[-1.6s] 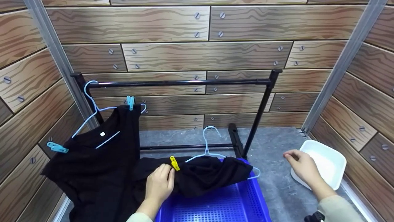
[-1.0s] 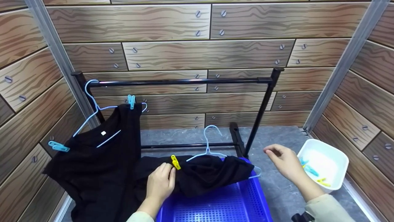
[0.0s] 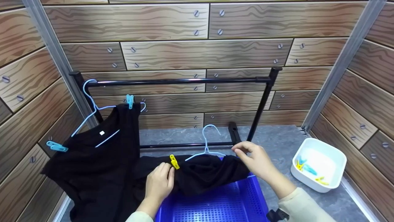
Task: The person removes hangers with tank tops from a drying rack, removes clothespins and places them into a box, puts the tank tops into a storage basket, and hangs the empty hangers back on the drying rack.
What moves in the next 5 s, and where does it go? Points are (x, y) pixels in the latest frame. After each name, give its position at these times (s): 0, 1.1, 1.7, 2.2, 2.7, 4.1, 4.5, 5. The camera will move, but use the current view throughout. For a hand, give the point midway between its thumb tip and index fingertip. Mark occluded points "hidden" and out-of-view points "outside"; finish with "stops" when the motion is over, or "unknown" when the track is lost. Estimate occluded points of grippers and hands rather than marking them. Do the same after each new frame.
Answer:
yellow clothespin: (174, 162) (174, 162) (174, 162) (174, 162) (173, 160) (178, 164) (179, 158) (181, 153)
black tank top: (195, 175) (194, 176) (194, 177) (194, 180) (193, 183) (193, 183) (193, 180) (194, 179)
right hand: (239, 151) (203, 152) (188, 154) (181, 156) (176, 159) (179, 158) (182, 153) (186, 151)

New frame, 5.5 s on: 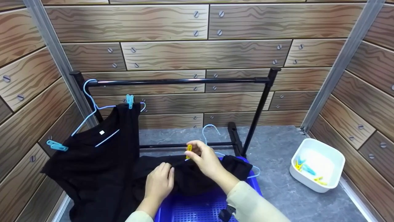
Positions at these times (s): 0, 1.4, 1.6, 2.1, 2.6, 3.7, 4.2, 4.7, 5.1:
yellow clothespin: (188, 152) (257, 147) (268, 148) (288, 152) (299, 156) (303, 166) (302, 168) (302, 170) hidden
right hand: (192, 150) (260, 145) (272, 146) (291, 148) (302, 152) (306, 165) stops

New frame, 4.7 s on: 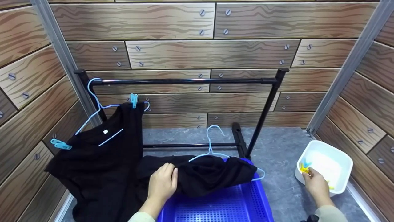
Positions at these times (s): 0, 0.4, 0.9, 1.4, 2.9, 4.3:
yellow clothespin: (308, 173) hidden hidden hidden hidden (318, 182)
right hand: (309, 172) (312, 171) (309, 172) (305, 174) (297, 164) (265, 163)

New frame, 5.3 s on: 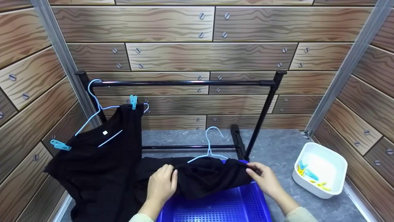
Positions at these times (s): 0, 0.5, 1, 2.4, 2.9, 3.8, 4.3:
light blue wire hanger: (209, 158) (210, 160) (210, 162) (196, 155) (196, 154) (201, 156) hidden
right hand: (251, 168) (250, 168) (250, 170) (266, 176) (266, 179) (256, 169) (258, 171)

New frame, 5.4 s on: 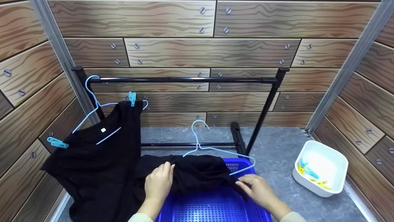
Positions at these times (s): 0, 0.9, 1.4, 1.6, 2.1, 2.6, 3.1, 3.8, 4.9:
light blue wire hanger: (199, 153) (202, 156) (204, 158) (205, 158) (205, 158) (206, 158) (214, 157) (219, 154) (228, 150)
black tank top: (192, 174) (192, 177) (192, 178) (192, 177) (192, 178) (191, 178) (189, 178) (187, 178) (185, 179)
left hand: (177, 169) (179, 169) (180, 170) (181, 170) (180, 170) (179, 170) (177, 167) (172, 160) (164, 156)
right hand: (241, 183) (248, 174) (252, 164) (250, 167) (251, 168) (254, 168) (261, 166) (266, 163) (276, 161)

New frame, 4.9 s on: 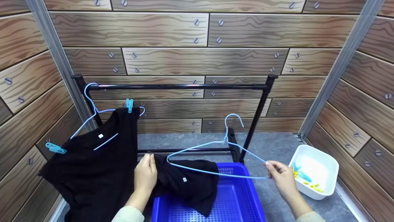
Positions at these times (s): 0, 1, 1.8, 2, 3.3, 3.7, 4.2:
light blue wire hanger: (223, 154) (225, 152) (220, 156) (219, 157) (211, 153) (205, 148) (199, 134)
left hand: (160, 161) (183, 180) (182, 158) (184, 162) (172, 158) (167, 153) (163, 145)
right hand: (269, 164) (271, 164) (266, 165) (265, 165) (263, 164) (264, 164) (261, 165)

